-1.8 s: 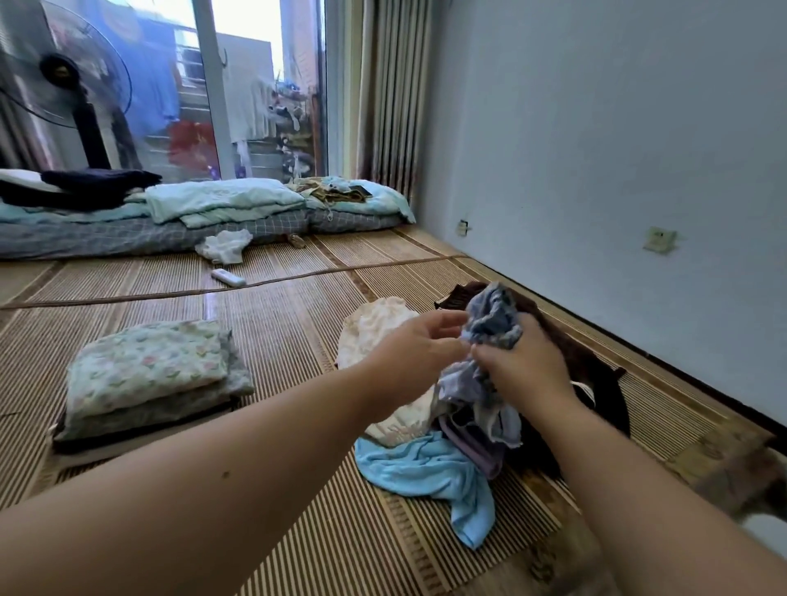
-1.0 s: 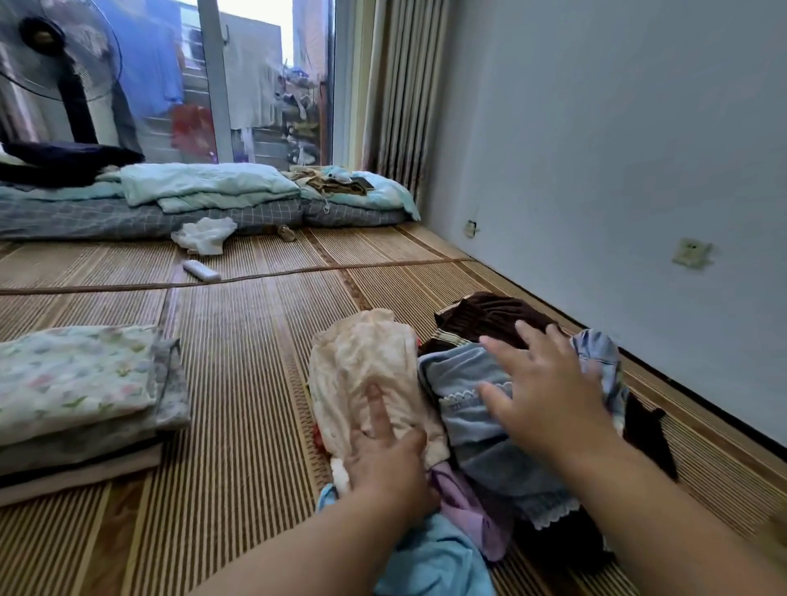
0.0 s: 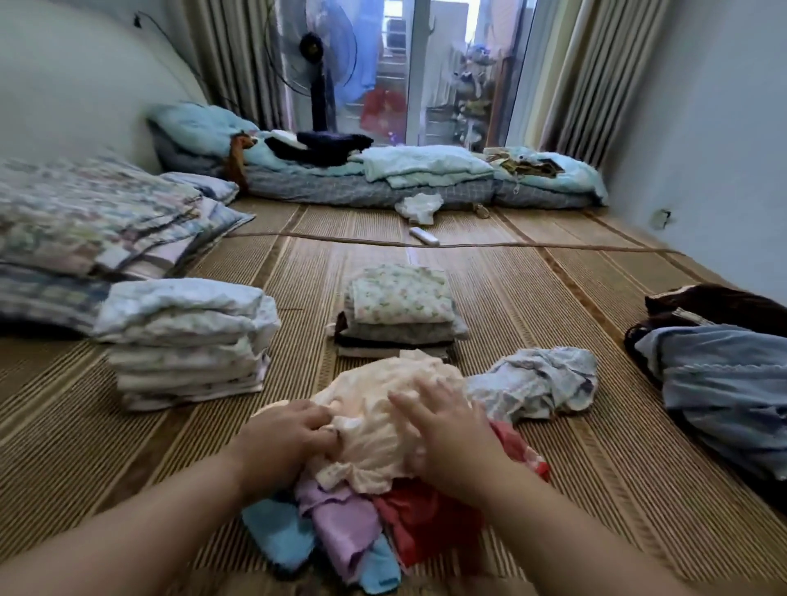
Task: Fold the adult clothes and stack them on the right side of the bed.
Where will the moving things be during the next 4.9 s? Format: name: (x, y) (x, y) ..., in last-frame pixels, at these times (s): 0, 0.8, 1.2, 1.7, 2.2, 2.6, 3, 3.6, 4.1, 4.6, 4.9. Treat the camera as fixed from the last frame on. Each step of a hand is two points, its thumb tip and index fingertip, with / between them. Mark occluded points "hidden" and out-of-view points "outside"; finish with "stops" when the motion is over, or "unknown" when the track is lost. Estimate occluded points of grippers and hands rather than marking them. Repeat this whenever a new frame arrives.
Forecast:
peach shorts: (375, 415) (311, 403) (399, 249) (379, 397) (437, 383) (522, 306) (563, 341) (484, 331) (504, 377) (538, 378) (473, 318)
red patterned vest: (437, 506) (342, 485) stops
light blue camisole: (283, 531) (188, 484) stops
lilac garment: (344, 522) (247, 503) stops
left hand: (323, 473)/(329, 466) (269, 364)/(270, 377) (272, 203)/(277, 213) (386, 248)/(392, 252) (393, 274)/(426, 253) (424, 96)/(436, 124) (443, 159)/(540, 76) (399, 176)/(371, 180) (515, 182)/(511, 222) (473, 252)/(496, 214) (471, 178)/(473, 185)
right hand: (403, 456)/(388, 388) (398, 360)/(393, 367) (470, 94)/(460, 110) (414, 240)/(434, 256) (513, 248)/(491, 256) (627, 104)/(610, 115) (726, 215)/(648, 160) (618, 202)/(643, 180) (502, 181)/(500, 217) (545, 198)/(509, 196) (536, 203)/(534, 211)

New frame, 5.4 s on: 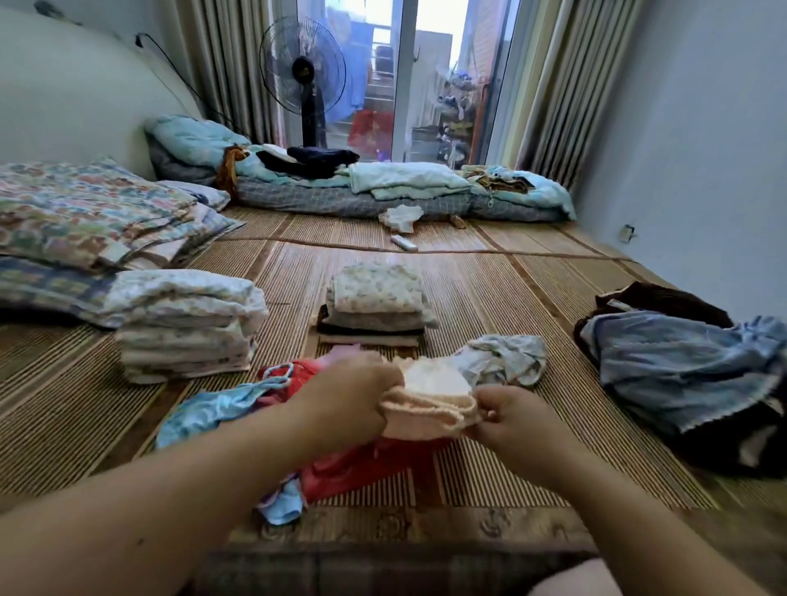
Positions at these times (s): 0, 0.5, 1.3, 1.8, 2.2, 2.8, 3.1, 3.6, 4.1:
peach shorts: (427, 399) (407, 463) (417, 427) (435, 387) (395, 256) (377, 279) (373, 263) (352, 280) (352, 280)
red patterned vest: (357, 465) (357, 465) (357, 465) (357, 465) (357, 465) (357, 465) (357, 465) (308, 425) (252, 402)
left hand: (382, 410)/(397, 399) (391, 503)/(373, 502) (394, 419)/(358, 390) (405, 412)/(399, 389) (364, 240)/(363, 248) (360, 272)/(346, 286) (350, 276)/(334, 268) (293, 452)/(294, 406) (331, 431)/(298, 367)
right hand: (453, 425)/(457, 425) (462, 513)/(447, 510) (427, 435)/(446, 436) (462, 399)/(456, 376) (423, 243)/(434, 237) (397, 271)/(405, 281) (398, 266)/(414, 257) (349, 433)/(358, 409) (353, 324)/(335, 333)

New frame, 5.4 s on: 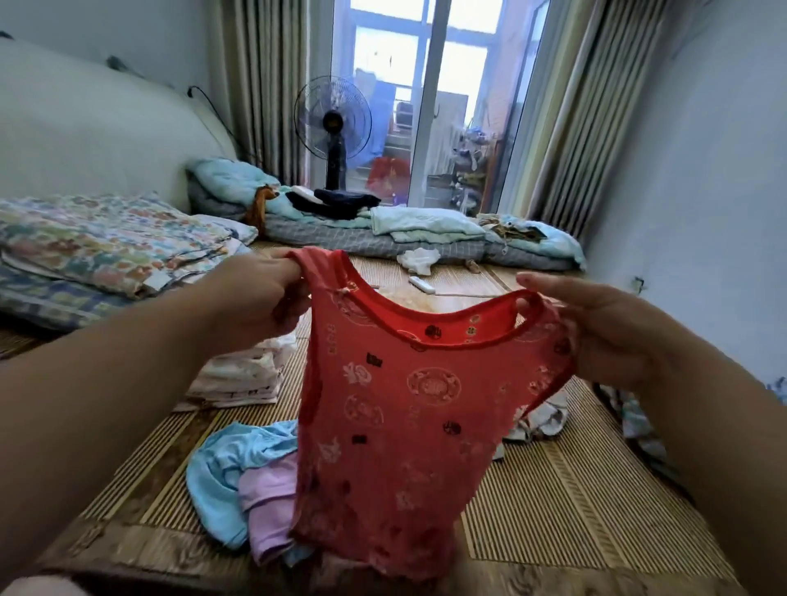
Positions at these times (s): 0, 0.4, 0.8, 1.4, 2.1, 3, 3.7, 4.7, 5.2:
red patterned vest: (406, 424) (431, 359) (440, 354) (451, 403) (473, 372) (443, 489) (443, 486) (444, 511) (422, 517)
left hand: (312, 267)/(325, 270) (325, 183)/(348, 162) (341, 209)/(338, 215) (512, 172)/(513, 218) (469, 270)/(472, 265) (412, 572)/(412, 555) (435, 508)/(428, 464) (410, 521)/(395, 482) (389, 461)/(392, 476)
right hand: (520, 286)/(505, 290) (549, 237)/(544, 193) (564, 218)/(565, 229) (501, 173)/(473, 217) (531, 222)/(526, 218) (498, 563)/(490, 560) (453, 463)/(450, 439) (469, 479)/(475, 466) outside/(389, 534)

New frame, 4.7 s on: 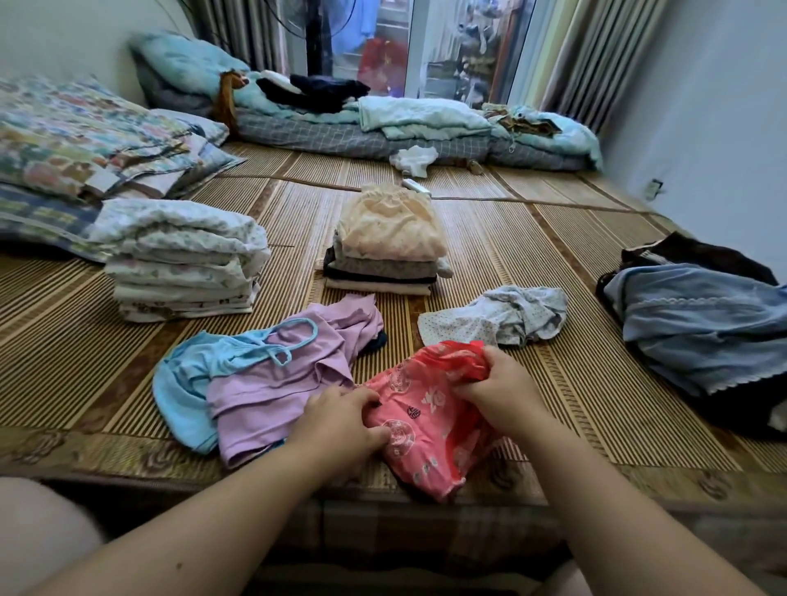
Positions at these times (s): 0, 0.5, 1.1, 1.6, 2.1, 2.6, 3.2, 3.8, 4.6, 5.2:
red patterned vest: (427, 415) (403, 422) (438, 421) (452, 400) (444, 413) (453, 433) (466, 428) (468, 392) (186, 230) (191, 221)
left hand: (390, 426)/(376, 389) (366, 369)/(371, 384) (360, 359)/(364, 377) (383, 402)/(372, 375) (369, 418)/(376, 375) (397, 424)/(403, 431) (455, 402)/(430, 397) (439, 363)/(438, 343) (135, 196)/(129, 190) (150, 191)/(120, 169)
right hand: (453, 385)/(460, 372) (387, 500)/(365, 439) (500, 400)/(517, 395) (419, 427)/(414, 428) (407, 506)/(413, 430) (495, 463)/(475, 467) (480, 387)/(497, 437) (484, 369)/(490, 364) (202, 199)/(229, 195) (204, 180)/(237, 177)

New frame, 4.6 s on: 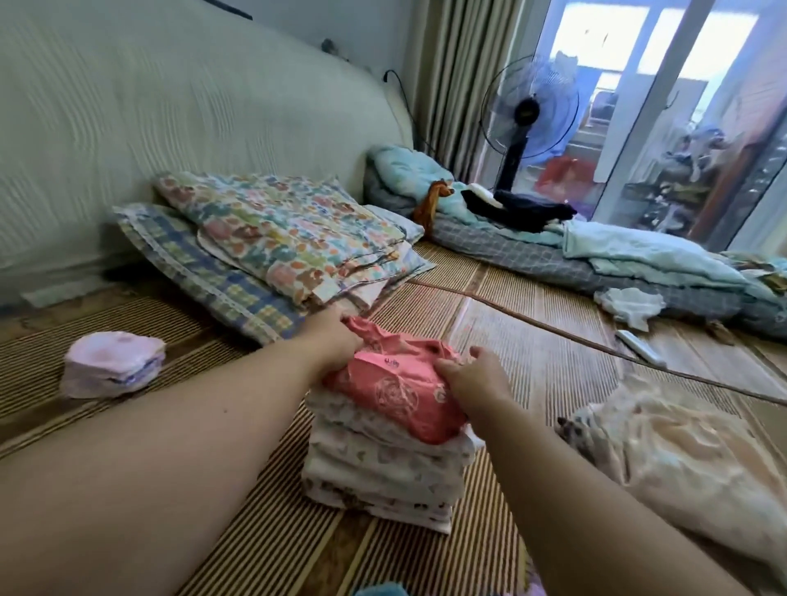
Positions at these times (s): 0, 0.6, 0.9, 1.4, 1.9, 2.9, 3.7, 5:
red patterned vest: (396, 381) (409, 379) (365, 342) stops
left hand: (364, 340)/(358, 326) (393, 355)/(364, 312) outside outside outside unknown
right hand: (431, 357)/(456, 351) (471, 370)/(497, 356) outside outside outside unknown

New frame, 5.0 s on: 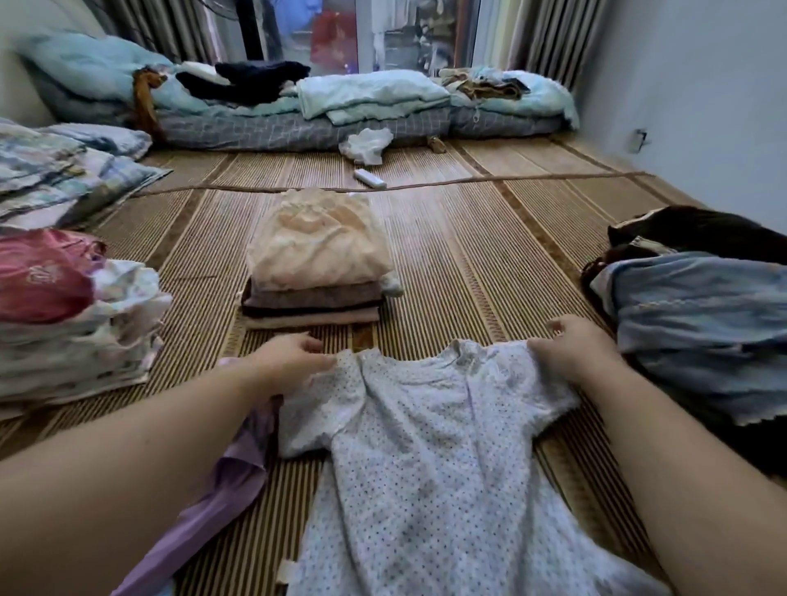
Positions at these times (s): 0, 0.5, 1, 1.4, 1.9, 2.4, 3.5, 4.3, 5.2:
white polka-dot top: (430, 473) (422, 477) (439, 539) (428, 511) (443, 444) (446, 387) (445, 453) (470, 496) (464, 429)
left hand: (340, 355)/(323, 342) (279, 368)/(271, 373) (403, 364)/(401, 377) (378, 387)/(356, 394) (378, 299)/(383, 287) (392, 281)/(397, 261) (442, 498)/(408, 482) (394, 506)/(439, 488) (432, 409)/(410, 397)
right hand: (522, 339)/(545, 325) (556, 375)/(569, 373) (459, 365)/(459, 366) (470, 378)/(481, 386) (504, 310)/(502, 280) (514, 277)/(508, 264) (512, 442)/(489, 403) outside/(454, 542) (488, 420)/(497, 403)

